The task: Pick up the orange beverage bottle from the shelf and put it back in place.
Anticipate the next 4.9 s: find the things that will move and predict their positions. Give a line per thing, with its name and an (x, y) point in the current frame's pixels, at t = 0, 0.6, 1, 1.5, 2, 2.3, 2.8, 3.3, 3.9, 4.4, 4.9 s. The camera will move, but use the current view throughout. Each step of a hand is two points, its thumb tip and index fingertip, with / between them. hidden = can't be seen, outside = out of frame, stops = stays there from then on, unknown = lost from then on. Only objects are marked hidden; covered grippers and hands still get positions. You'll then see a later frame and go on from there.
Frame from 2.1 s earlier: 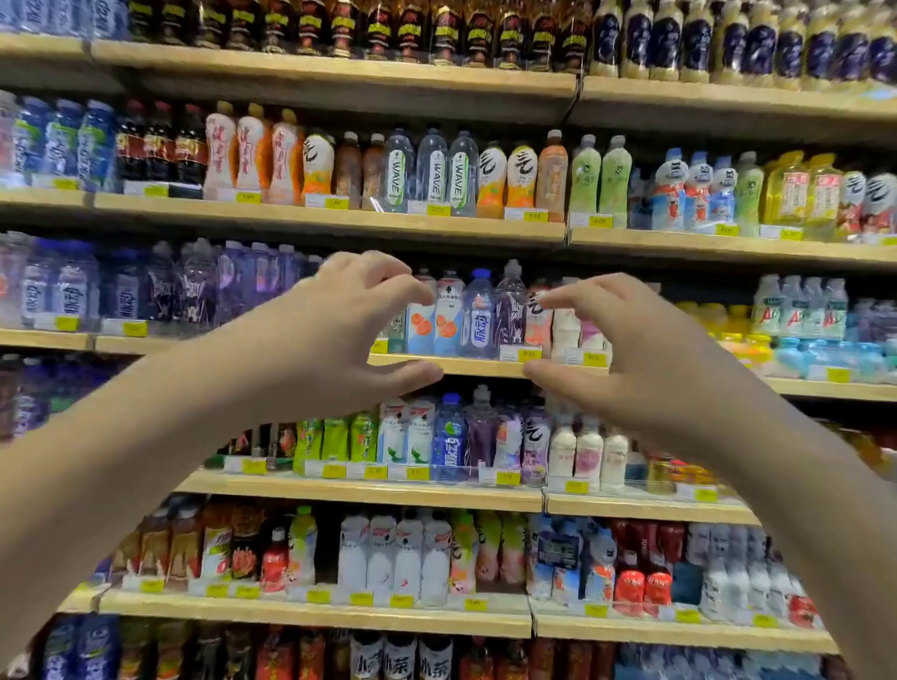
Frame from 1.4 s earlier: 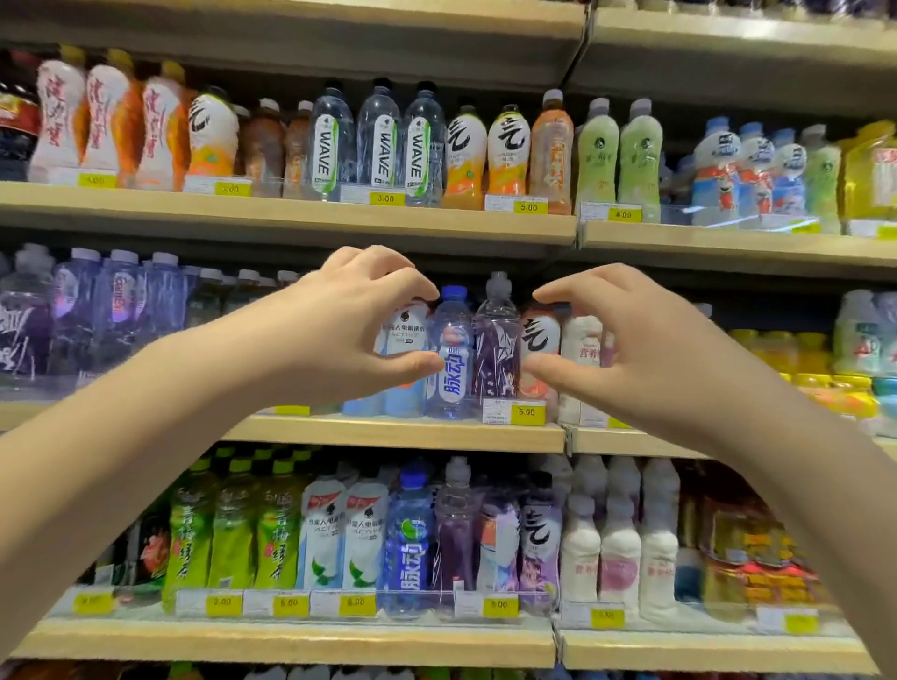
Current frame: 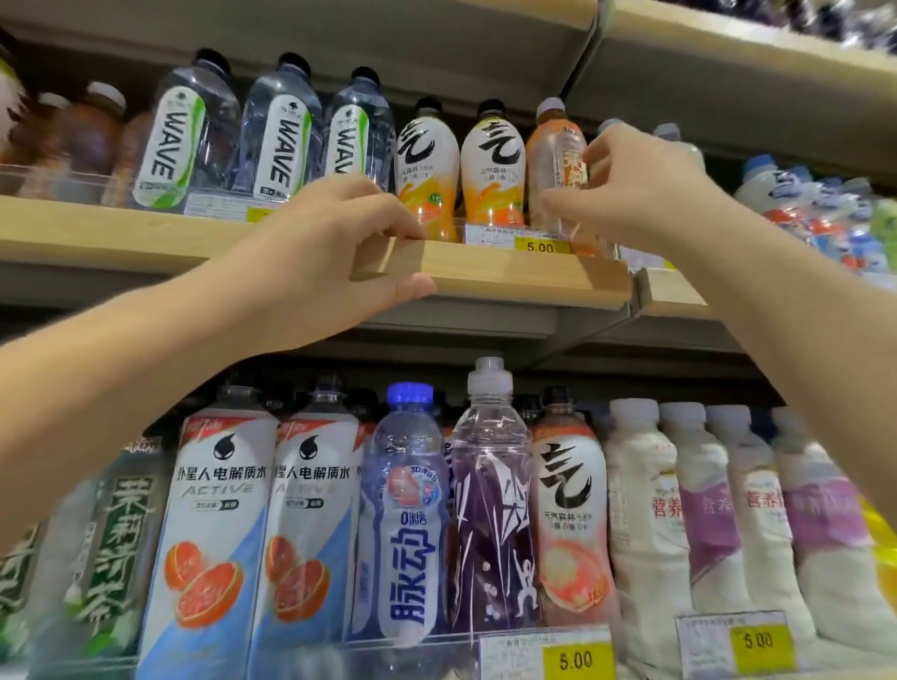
orange tea bottle with white cap: (556, 171) (558, 172) (581, 143) (615, 95) (609, 21) (516, 6) outside outside outside outside outside
left hand: (435, 279)/(425, 236) (433, 279)/(422, 237) (434, 279)/(424, 235) (432, 278)/(422, 235) (428, 280)/(429, 236) (316, 280)/(321, 230) (83, 259)/(111, 196) outside outside outside outside
right hand: (543, 187)/(578, 161) (526, 199)/(575, 191) (534, 181)/(582, 175) (553, 121)/(614, 83) (532, 42)/(582, 6) (440, 31)/(502, 22) outside/(238, 42) outside/(78, 32) outside/(11, 21) outside outside/(63, 45)

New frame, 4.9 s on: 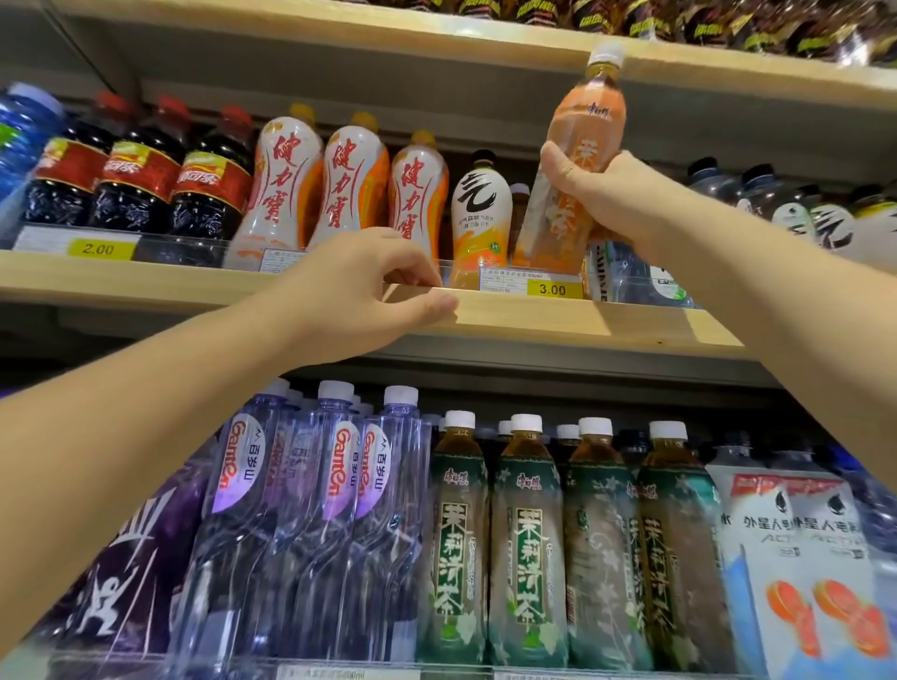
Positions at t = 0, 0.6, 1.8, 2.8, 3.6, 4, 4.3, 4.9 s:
orange tea bottle with white cap: (572, 175) (550, 206) (551, 219) (570, 233) stops
orange and white soda bottle with black cap: (481, 220) (481, 220) (481, 220) (477, 221) (493, 190) (513, 172) (556, 128) (805, 194)
left hand: (457, 296)/(446, 286) (455, 298)/(445, 287) (455, 299)/(444, 288) (452, 297)/(443, 286) (455, 297)/(446, 283) (455, 297)/(451, 279) (460, 296)/(454, 275) (582, 313)/(571, 293)
right hand: (535, 147)/(564, 169) (516, 197)/(544, 224) (528, 207)/(559, 233) (447, 183)/(499, 168) (471, 155)/(517, 152) (493, 126)/(546, 129) (544, 54)/(594, 67) (855, 83)/(808, 131)

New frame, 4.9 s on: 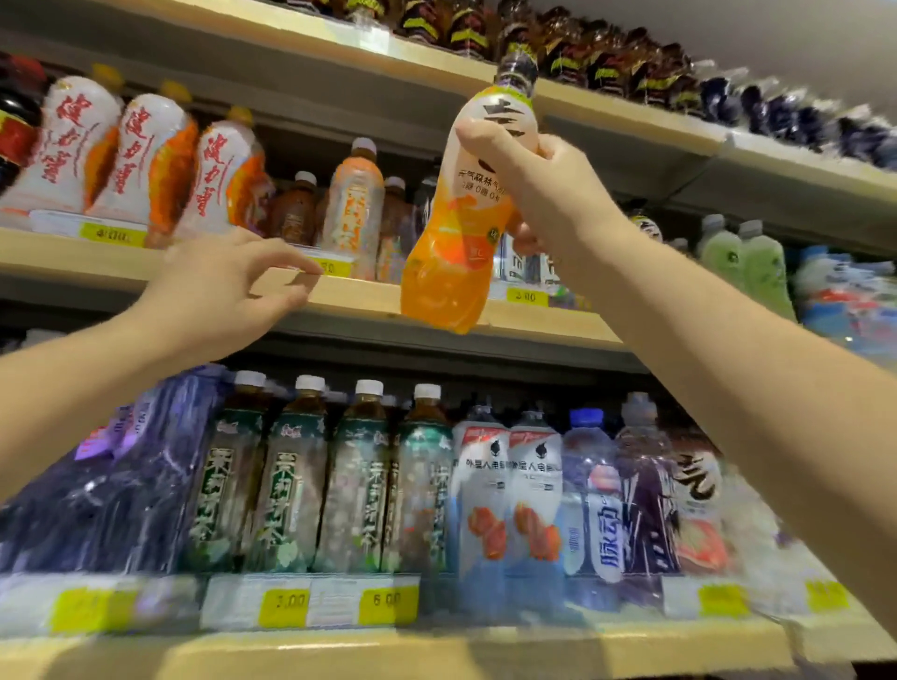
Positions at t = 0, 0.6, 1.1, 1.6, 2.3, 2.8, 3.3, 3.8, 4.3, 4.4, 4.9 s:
orange and white soda bottle with black cap: (472, 202) (616, 246) (703, 272) (786, 270) (767, 236) (707, 256) (683, 258) (677, 257) (666, 260) stops
left hand: (315, 286)/(317, 269) (468, 314)/(486, 293) (558, 335)/(566, 317) (699, 336)/(676, 325) stops
right hand: (470, 119)/(489, 152) (614, 162)/(600, 207) (707, 197)/(673, 231) (801, 207)/(751, 223) (791, 181)/(766, 193) (713, 212)/(708, 223) (675, 231)/(685, 243) (678, 232)/(697, 221) (675, 235)/(688, 227) (675, 242)/(680, 237) (681, 250)/(694, 225)

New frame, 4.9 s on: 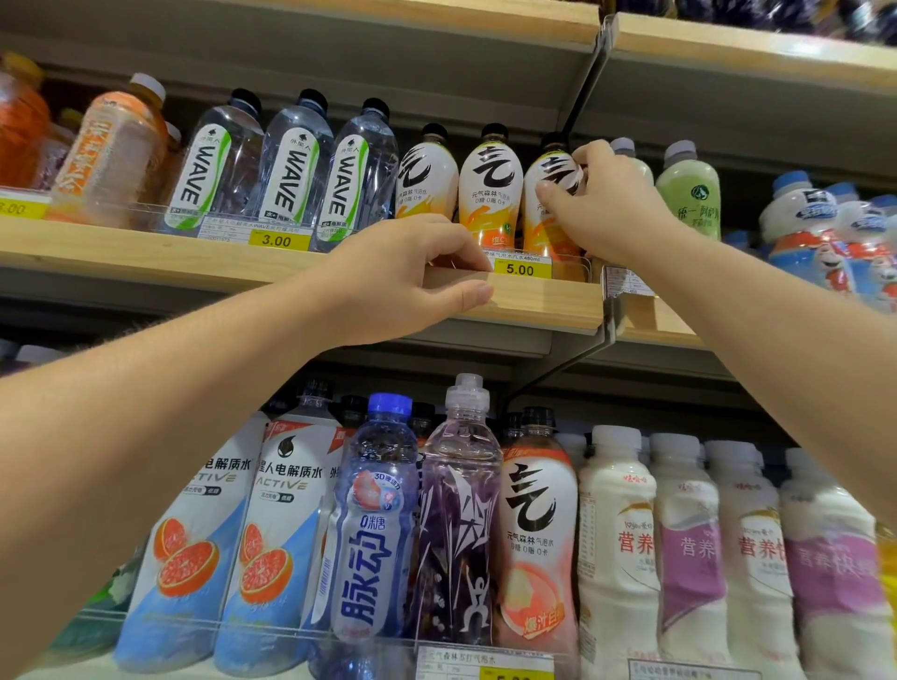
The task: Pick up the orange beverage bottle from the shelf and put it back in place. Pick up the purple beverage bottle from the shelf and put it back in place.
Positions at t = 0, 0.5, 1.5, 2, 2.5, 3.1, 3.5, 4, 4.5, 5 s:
orange and white soda bottle with black cap: (552, 208) (552, 230) (552, 230) (552, 230) (552, 230) (552, 230) (552, 230) (552, 230) (552, 230) hidden
purple sports drink bottle with clear cap: (455, 522) (455, 522) (455, 522) (464, 515) (464, 505) (471, 507) (469, 502) (428, 456) (124, 447) outside
left hand: (493, 284)/(491, 266) (473, 324)/(495, 264) (476, 526)/(458, 444) (504, 481)/(456, 424) (513, 477)/(456, 421) (516, 487)/(463, 414) (520, 492)/(456, 419) (450, 432)/(399, 375) (124, 426)/(129, 350) outside
right hand: (542, 178)/(576, 149) (547, 188)/(577, 159) (524, 589)/(536, 530) outside outside outside outside outside outside outside

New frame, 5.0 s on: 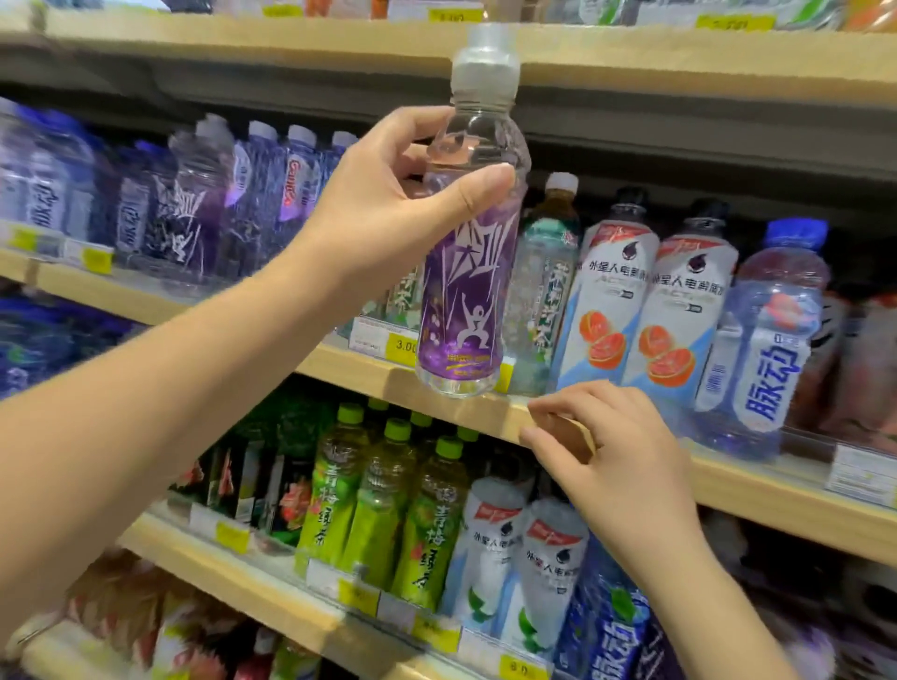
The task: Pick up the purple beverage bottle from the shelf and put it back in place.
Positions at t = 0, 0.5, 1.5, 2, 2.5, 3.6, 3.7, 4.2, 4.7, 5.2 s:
purple sports drink bottle with clear cap: (471, 217) (297, 187) (53, 151) (17, 105) (80, 129) (169, 201) (170, 202) (178, 205) (162, 196) (162, 196)
left hand: (506, 172)/(463, 121) (310, 139)/(299, 98) (36, 101)/(57, 76) (4, 79)/(6, 46) (60, 117)/(70, 73) (150, 158)/(170, 153) (152, 158)/(170, 153) (152, 159)/(178, 156) (133, 209)/(133, 161) (129, 300)/(160, 282)
right hand: (528, 436)/(535, 420) (383, 393)/(386, 379) (184, 334)/(197, 317) (122, 307)/(134, 298) (118, 306)/(130, 293) (115, 305)/(131, 292) (115, 305)/(131, 292) (117, 304)/(135, 293) (111, 301)/(132, 290) (167, 346)/(190, 328)

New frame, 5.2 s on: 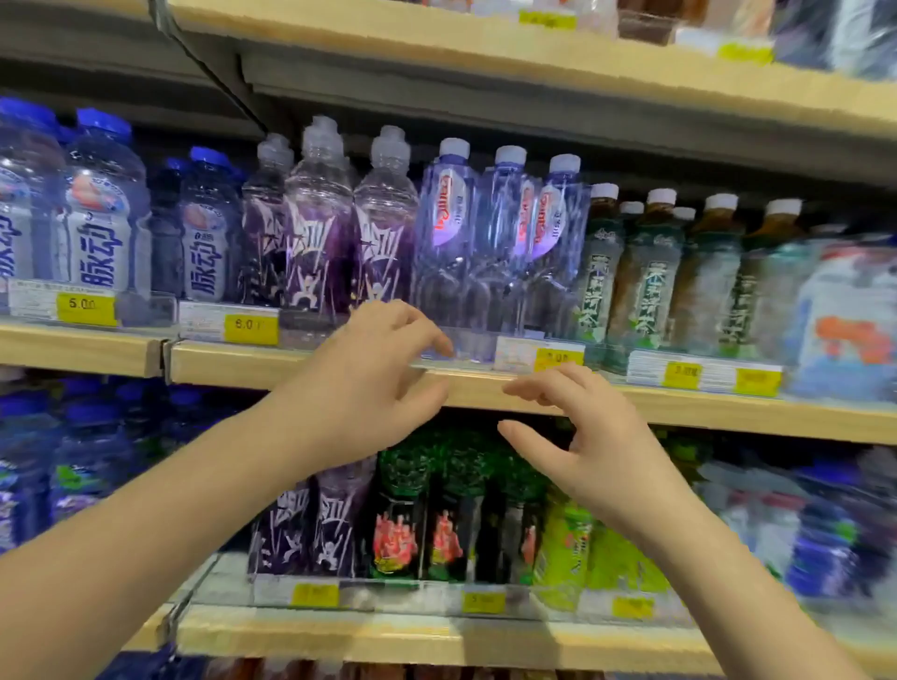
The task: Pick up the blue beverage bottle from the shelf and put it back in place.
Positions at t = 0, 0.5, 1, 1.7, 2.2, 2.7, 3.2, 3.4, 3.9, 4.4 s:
left hand: (448, 383)/(449, 352) (722, 427)/(698, 400) (838, 425)/(813, 404) outside outside outside outside outside stops
right hand: (504, 426)/(506, 399) (785, 473)/(758, 439) (896, 461)/(864, 430) outside outside outside outside outside outside outside

